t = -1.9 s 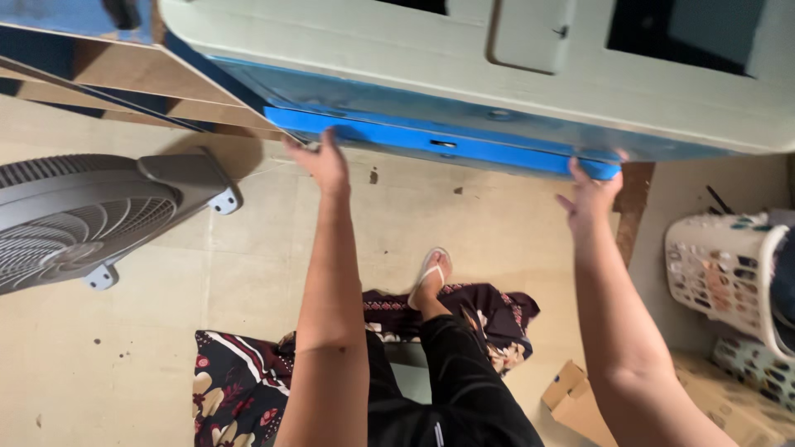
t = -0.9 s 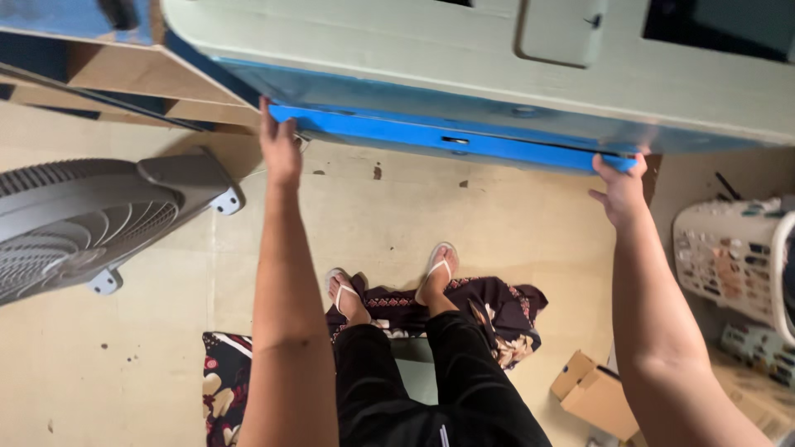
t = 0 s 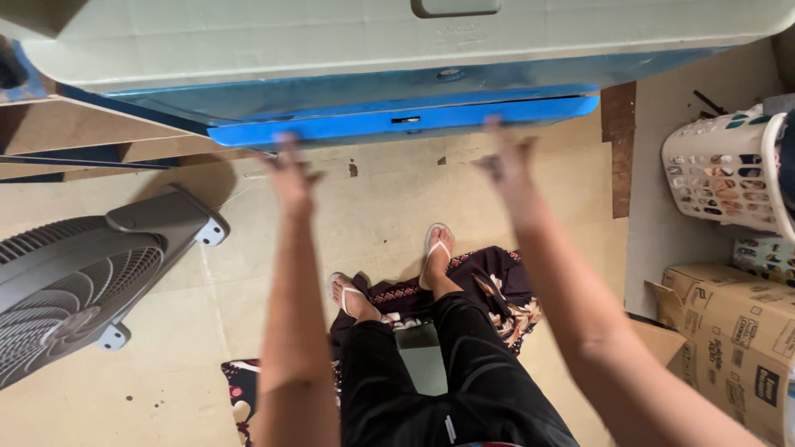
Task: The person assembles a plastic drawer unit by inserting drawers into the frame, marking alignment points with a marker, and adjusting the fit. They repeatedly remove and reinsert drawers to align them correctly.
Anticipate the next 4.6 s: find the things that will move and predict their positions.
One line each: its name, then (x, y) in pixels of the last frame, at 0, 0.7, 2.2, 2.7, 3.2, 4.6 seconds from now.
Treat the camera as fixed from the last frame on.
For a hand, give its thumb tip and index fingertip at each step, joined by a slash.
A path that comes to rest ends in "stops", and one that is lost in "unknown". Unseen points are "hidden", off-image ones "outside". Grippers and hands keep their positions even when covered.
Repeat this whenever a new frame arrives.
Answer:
marker with blue end: hidden outside outside (399, 211) (538, 192) (421, 158)
black marker cap: (9, 71) (9, 71) outside (343, 216) (350, 170) (348, 146)
left hand: (288, 138)/(246, 155) (360, 121)/(298, 146) outside (346, 231)/(341, 223) (358, 188)/(349, 178) (364, 123)/(349, 140)
right hand: (499, 115)/(539, 120) (443, 113)/(485, 117) (262, 313)/(271, 279) (366, 197)/(366, 209) (551, 199)/(525, 169) (400, 136)/(409, 141)

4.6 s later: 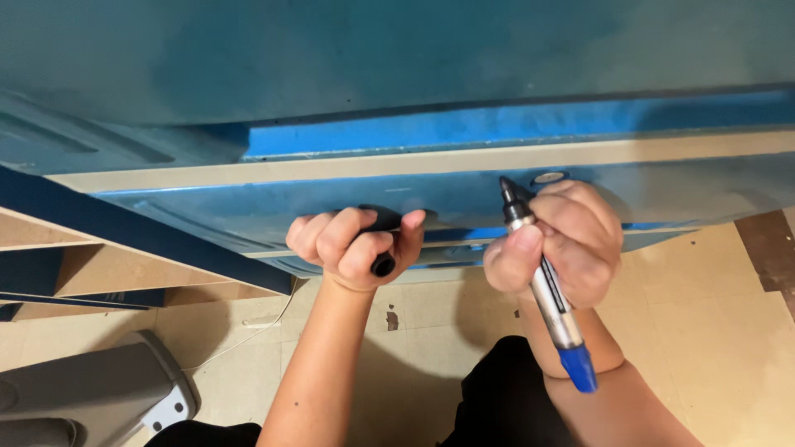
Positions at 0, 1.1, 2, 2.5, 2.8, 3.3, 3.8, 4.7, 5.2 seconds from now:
marker with blue end: (548, 286) (548, 289) (618, 267) (581, 342) (471, 341) hidden hidden hidden hidden
black marker cap: (383, 264) (381, 265) (408, 233) (479, 353) hidden hidden hidden hidden hidden
left hand: (420, 207)/(385, 238) (422, 210)/(383, 241) (425, 264)/(404, 246) (463, 437)/(448, 414) (367, 411)/(359, 393) unknown
right hand: (521, 213)/(539, 232) (519, 211)/(528, 229) (561, 248)/(573, 269) (508, 353)/(536, 387) (390, 365)/(399, 369) (237, 425)/(251, 403) (317, 370)/(326, 350) outside outside

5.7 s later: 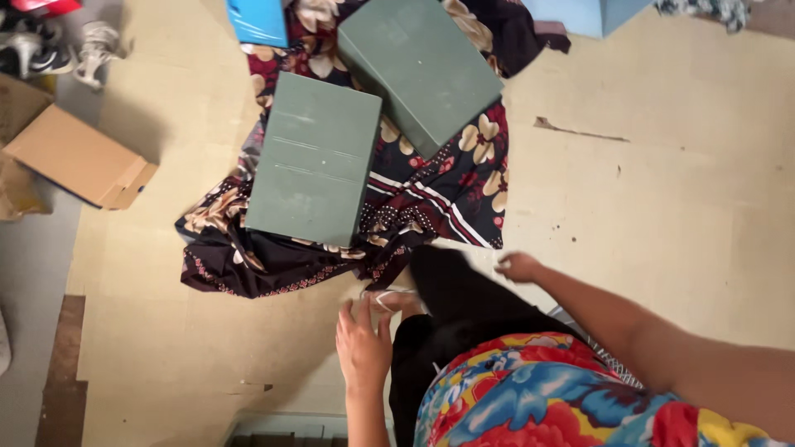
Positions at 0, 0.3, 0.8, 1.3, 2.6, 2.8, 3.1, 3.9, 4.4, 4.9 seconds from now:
gray-green plastic drawer body: (420, 68) (420, 68) (420, 68) (448, 108) (523, 143) (478, 156) (413, 162) (158, 101) outside outside
left hand: (385, 317)/(364, 297) (401, 336)/(378, 324) (462, 189)/(452, 189) (440, 141)/(416, 138) outside outside (168, 371)/(167, 366) outside outside outside
right hand: (491, 273)/(496, 266) (488, 230)/(492, 225) (504, 141)/(503, 142) (489, 86)/(497, 89) (549, 138)/(568, 105) (516, 140)/(539, 145) (439, 124)/(466, 123) (238, 128)/(302, 113) outside unknown

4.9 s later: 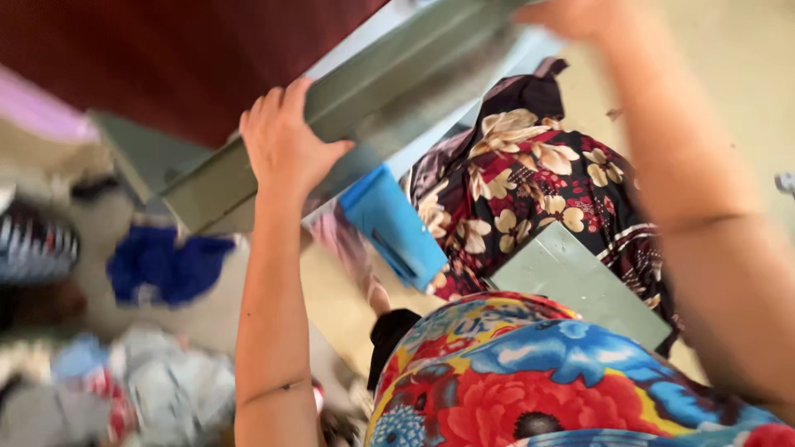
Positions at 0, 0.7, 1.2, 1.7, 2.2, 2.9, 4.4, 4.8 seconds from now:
gray-green plastic drawer body: (366, 106) (306, 30) (292, 34) stops
blue drawer front panel with lock: (397, 230) (397, 230) (397, 230) (404, 242) (464, 226) (391, 121) (345, 23) (348, 24)
left hand: (347, 147)/(313, 86) (305, 55)/outside (364, 221)/(361, 221) (375, 209)/(358, 222) (435, 206)/(441, 191) (174, 175)/(162, 152) (148, 52)/(148, 57) (159, 63)/(147, 59)

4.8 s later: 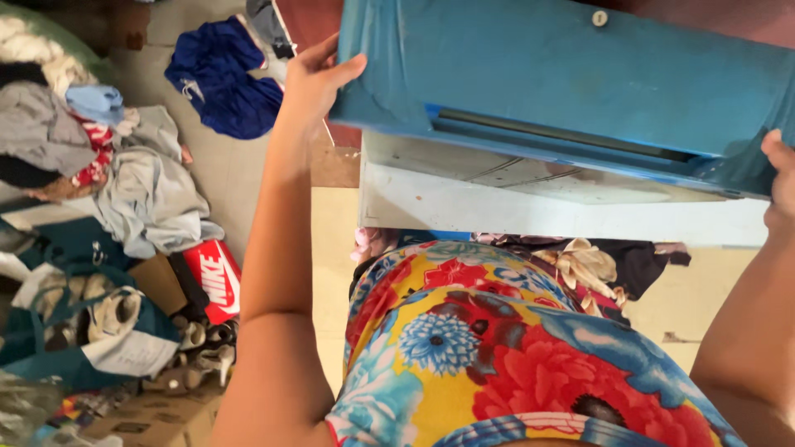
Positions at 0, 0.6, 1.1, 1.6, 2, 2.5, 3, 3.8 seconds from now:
blue drawer front panel with lock: (571, 89) (590, 80) (581, 81) (582, 59) (572, 51) (565, 51) (563, 54) (577, 47)
left hand: (360, 58)/(356, 28) (356, 46)/(348, 13) (331, 27)/(333, 20) (373, 82)/(360, 64) (367, 67)/(357, 52) (371, 83)/(362, 64) (337, 80)/(345, 67) (350, 77)/(346, 68)
right hand: (767, 136)/(763, 139) (784, 136)/(778, 126) (774, 139)/(768, 132) (780, 121)/(784, 103) (773, 109)/(774, 106) (769, 96)/(765, 92) (776, 102)/(770, 104) (779, 106)/(780, 96)

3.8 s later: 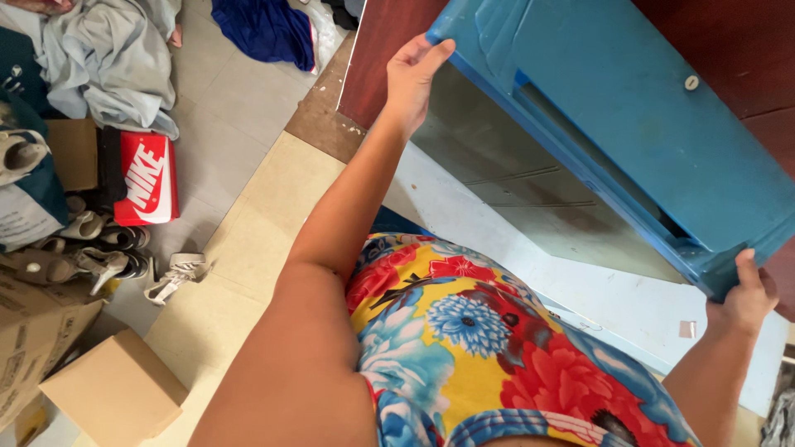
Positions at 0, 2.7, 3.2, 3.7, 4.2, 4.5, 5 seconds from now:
gray-green plastic drawer body: (540, 192) (631, 210) (627, 214) (638, 229) (630, 236) (583, 171) (589, 169)
blue drawer front panel with lock: (634, 130) (654, 95) (658, 101) (656, 107) (651, 109) (625, 101) (637, 109)
left hand: (450, 45)/(448, 36) (620, 153)/(635, 137) (619, 151)/(630, 137) (668, 213)/(699, 199) (679, 214)/(684, 198) (677, 217)/(684, 200) (679, 222)/(689, 205)
right hand: (745, 251)/(742, 245) (728, 234)/(725, 226) (718, 225)/(715, 222) (703, 226)/(700, 225) (704, 232)/(714, 226) (682, 223)/(682, 225) (686, 231)/(690, 228)

